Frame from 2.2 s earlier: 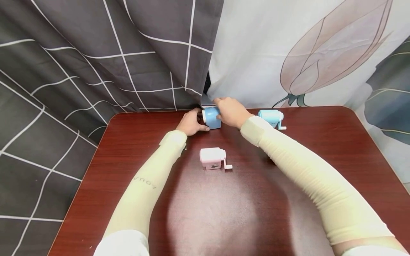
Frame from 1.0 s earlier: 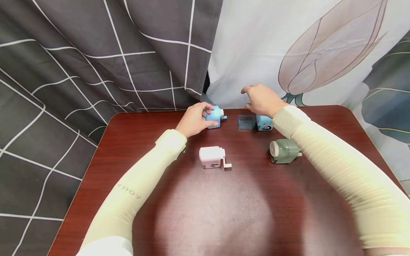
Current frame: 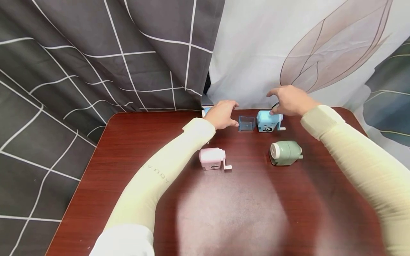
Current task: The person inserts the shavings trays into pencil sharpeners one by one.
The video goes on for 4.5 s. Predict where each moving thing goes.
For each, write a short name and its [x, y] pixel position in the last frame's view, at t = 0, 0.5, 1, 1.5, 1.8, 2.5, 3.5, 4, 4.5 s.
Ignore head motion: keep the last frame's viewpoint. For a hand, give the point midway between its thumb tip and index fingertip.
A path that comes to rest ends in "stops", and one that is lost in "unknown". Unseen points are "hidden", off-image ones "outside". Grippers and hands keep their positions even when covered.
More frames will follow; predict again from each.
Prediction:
clear blue shavings tray: [247, 124] [247, 124] [247, 124] [248, 124] [248, 124] [248, 124] [251, 126] [253, 126] [254, 127]
left hand: [241, 115] [243, 120] [245, 125] [246, 127] [245, 128] [245, 128] [249, 129] [252, 129] [255, 129]
right hand: [273, 104] [274, 107] [274, 110] [273, 112] [272, 112] [272, 114] stops

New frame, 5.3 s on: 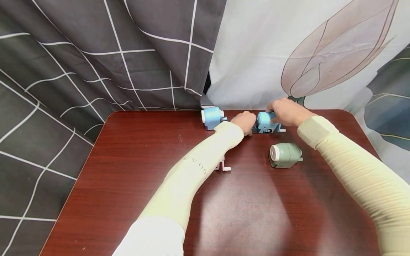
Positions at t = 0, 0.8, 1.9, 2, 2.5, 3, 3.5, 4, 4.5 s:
left hand: [255, 130] [258, 130] [259, 124] [259, 124] [259, 125] [260, 124] [262, 124] stops

